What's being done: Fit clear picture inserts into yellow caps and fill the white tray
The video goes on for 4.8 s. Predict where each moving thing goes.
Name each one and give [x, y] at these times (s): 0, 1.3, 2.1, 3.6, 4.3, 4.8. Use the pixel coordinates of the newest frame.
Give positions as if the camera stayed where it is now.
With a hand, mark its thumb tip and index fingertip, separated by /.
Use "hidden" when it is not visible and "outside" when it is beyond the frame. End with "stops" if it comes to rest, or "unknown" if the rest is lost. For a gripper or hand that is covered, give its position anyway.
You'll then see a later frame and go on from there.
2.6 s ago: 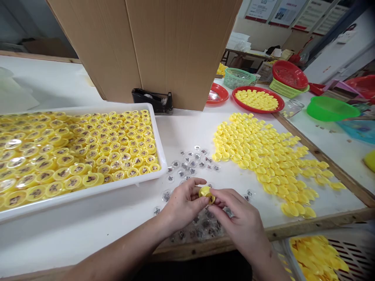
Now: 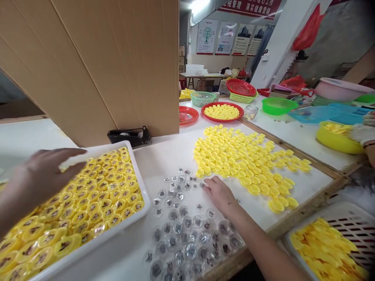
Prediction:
yellow plastic cap: hidden [183, 220] [175, 220] [179, 224] [181, 227] [182, 228]
clear picture insert: hidden [217, 201] [179, 218] [183, 224] [185, 225] [185, 227]
right hand: [208, 187]/[205, 187] [218, 201]/[217, 203] [182, 223]/[173, 215] [184, 227]/[178, 222] [191, 231]/[183, 223] [190, 229]/[183, 223]

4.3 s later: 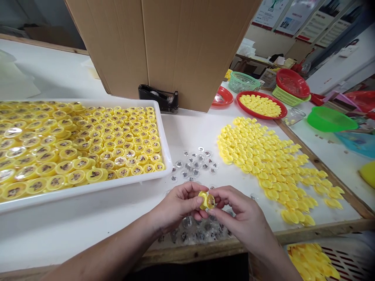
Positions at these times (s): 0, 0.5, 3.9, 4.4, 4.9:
left hand: [207, 200]/[208, 192] [209, 205]/[209, 194] [85, 136]/[80, 134] [160, 234]/[168, 216] [178, 212]/[184, 208]
right hand: [214, 207]/[209, 198] [214, 205]/[208, 198] [255, 189]/[252, 185] [247, 181]/[245, 182] [288, 193]/[281, 193]

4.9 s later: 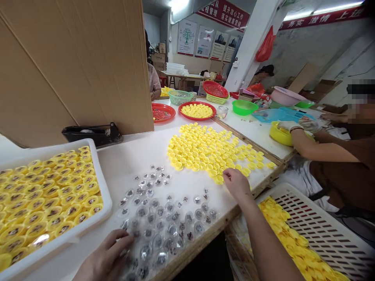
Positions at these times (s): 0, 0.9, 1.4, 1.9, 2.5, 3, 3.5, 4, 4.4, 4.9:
yellow plastic cap: hidden hidden [219, 180] [162, 211] [135, 212] [140, 208] [139, 217] [141, 221] [144, 221] [141, 222]
clear picture insert: hidden hidden hidden hidden hidden [162, 202] [138, 215] [144, 218] stops
left hand: [127, 248]/[137, 239] [133, 235]/[137, 226] [130, 232]/[136, 225] [144, 216]/[150, 203] [131, 204]/[135, 204] [136, 207]/[139, 202] [137, 211]/[146, 206] [137, 213]/[147, 213] [138, 215]/[149, 211] [136, 217]/[147, 211]
right hand: [223, 174]/[221, 176] [226, 185]/[225, 188] [222, 182]/[221, 178] [168, 212]/[169, 206] [166, 204]/[159, 203] [163, 204]/[162, 200] [147, 217]/[131, 212] [146, 227]/[132, 215] [151, 224]/[141, 218] [147, 224]/[138, 218]

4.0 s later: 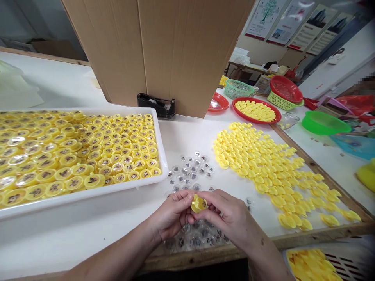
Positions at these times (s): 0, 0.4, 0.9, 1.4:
right hand: [203, 212]/[194, 195] [206, 211]/[198, 201] [204, 210]/[197, 200] [200, 210]/[195, 205]

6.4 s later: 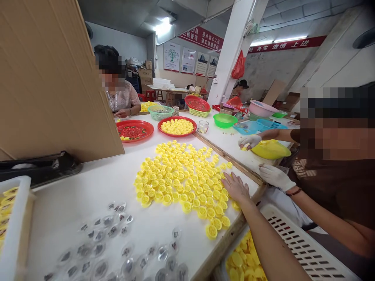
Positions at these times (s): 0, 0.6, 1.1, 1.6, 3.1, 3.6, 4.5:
yellow plastic cap: hidden hidden hidden hidden [95, 270] [89, 279] outside
pile of empty yellow caps: [186, 180] [184, 181] [173, 188] [172, 186] [165, 188] stops
right hand: [224, 178]/[226, 173] [206, 189]/[211, 180] [187, 192]/[193, 184] [184, 194]/[191, 185] [173, 204]/[176, 198] [172, 204]/[175, 199] [133, 244]/[132, 247]

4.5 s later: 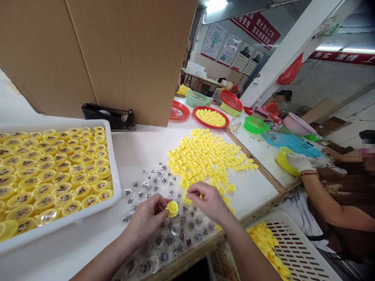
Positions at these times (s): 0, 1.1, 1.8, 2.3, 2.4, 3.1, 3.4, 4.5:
right hand: [192, 192]/[191, 194] [210, 179]/[212, 181] [215, 176]/[212, 177] [211, 173]/[212, 170] [210, 172]/[212, 169] [211, 170]/[212, 167] [215, 174]/[217, 170] [193, 185]/[191, 187]

